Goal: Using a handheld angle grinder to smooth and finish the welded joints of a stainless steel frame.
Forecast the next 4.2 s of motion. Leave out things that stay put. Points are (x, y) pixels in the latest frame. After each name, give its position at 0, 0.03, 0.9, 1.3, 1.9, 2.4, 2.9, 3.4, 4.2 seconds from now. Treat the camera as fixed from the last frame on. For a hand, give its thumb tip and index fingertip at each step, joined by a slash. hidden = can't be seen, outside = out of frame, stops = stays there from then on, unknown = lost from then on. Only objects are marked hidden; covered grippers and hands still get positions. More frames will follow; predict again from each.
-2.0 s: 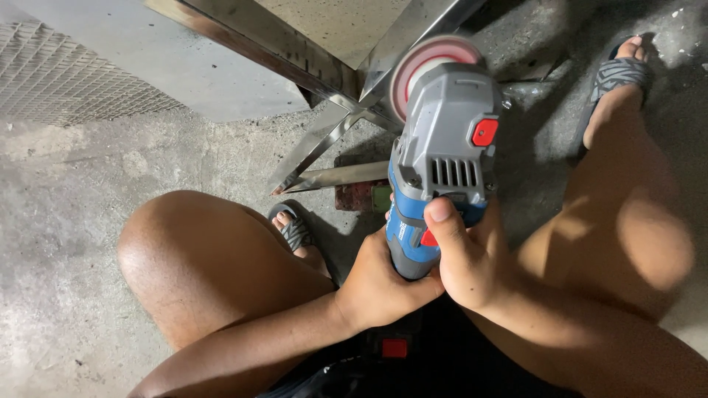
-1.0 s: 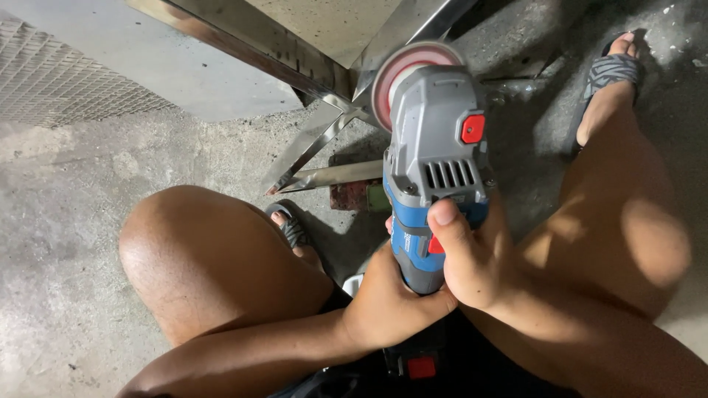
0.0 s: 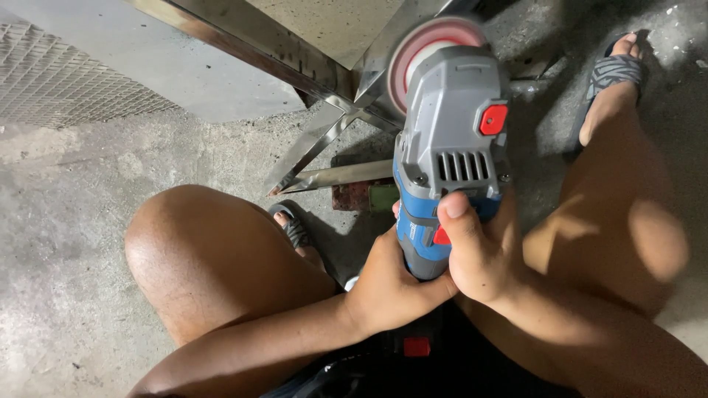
blue and grey angle grinder: (444, 192) (444, 191) (444, 190) (455, 181) (440, 186) (456, 178) (438, 187) (456, 180) (443, 186)
left hand: (457, 278)/(451, 237) (457, 277)/(451, 235) (463, 260)/(451, 236) (462, 253)/(454, 224) (460, 250)/(450, 227) (458, 252)/(449, 208) (454, 256)/(445, 218) (461, 254)/(453, 211) (459, 257)/(451, 219)
right hand: (448, 205)/(443, 148) (448, 204)/(444, 147) (447, 195)/(462, 130) (463, 183)/(461, 128) (437, 191)/(453, 124) (461, 177)/(461, 115) (442, 189)/(450, 126) (460, 178)/(459, 117) (443, 186)/(455, 118)

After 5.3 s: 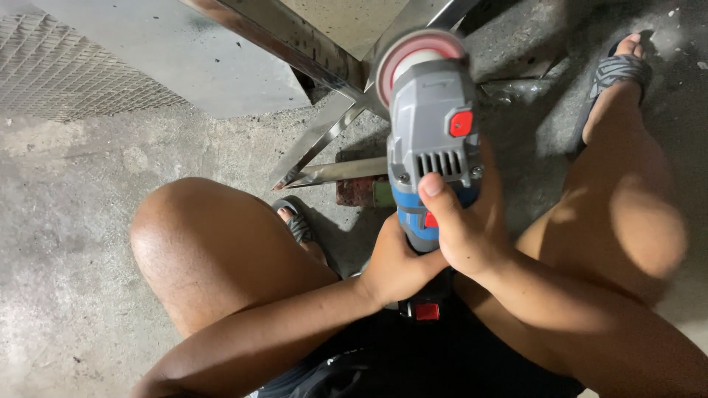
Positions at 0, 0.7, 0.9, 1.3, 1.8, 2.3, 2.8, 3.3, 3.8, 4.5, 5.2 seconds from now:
blue and grey angle grinder: (430, 186) (475, 184) (476, 190) (482, 207) (548, 245) (659, 347) outside outside (685, 368) (550, 311) (474, 300)
stainless steel tube frame: (364, 98) (364, 98) (364, 98) (364, 98) (356, 72) (355, 76) (342, 93) (340, 102) (303, 211) (286, 228) (295, 228)
left hand: (466, 246)/(456, 225) (463, 259)/(448, 238) (471, 273)/(461, 232) (470, 297)/(450, 266) (382, 137)/(339, 96) (348, 90)/(343, 69) (325, 110)/(336, 86) (297, 141)/(308, 118) (288, 215)/(277, 213) (309, 214)/(278, 222) (313, 215)/(291, 206)
right hand: (411, 182)/(440, 122) (418, 223)/(442, 157) (418, 232)/(433, 198) (453, 234)/(449, 205) (519, 265)/(517, 224) (610, 354)/(623, 302) outside/(672, 356) outside outside (500, 357)/(561, 245) (433, 336)/(445, 301)

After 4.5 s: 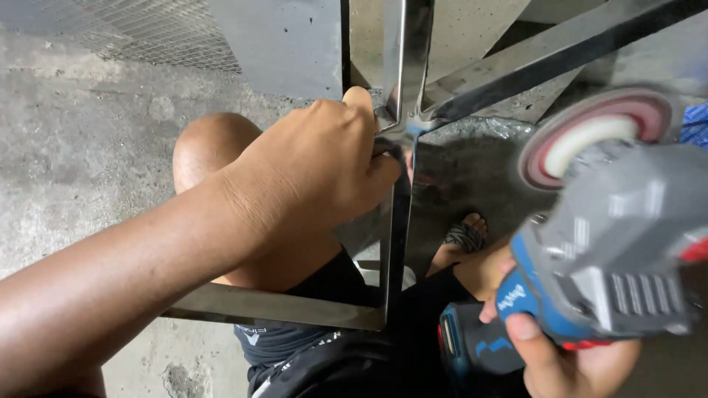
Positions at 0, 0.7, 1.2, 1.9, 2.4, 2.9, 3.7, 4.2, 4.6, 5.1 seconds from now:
blue and grey angle grinder: (570, 287) (496, 274) (494, 273) (499, 276) (508, 271) (518, 275) (510, 280) (502, 282) (556, 261) (543, 262)
stainless steel tube frame: (407, 130) (403, 140) (404, 144) (404, 143) (407, 143) (409, 145) stops
left hand: (382, 152)/(348, 153) (377, 160)/(358, 146) (371, 161)/(356, 148) (375, 163)/(355, 148) (377, 162)/(358, 150) (379, 163)/(362, 145) stops
right hand: (513, 323)/(590, 235) (447, 301)/(467, 271) (444, 290)/(463, 269) (448, 291)/(469, 268) (455, 288)/(481, 257) (464, 295)/(494, 258) (456, 300)/(479, 267) (452, 297)/(471, 269) (491, 282)/(519, 250) (483, 287)/(512, 250)

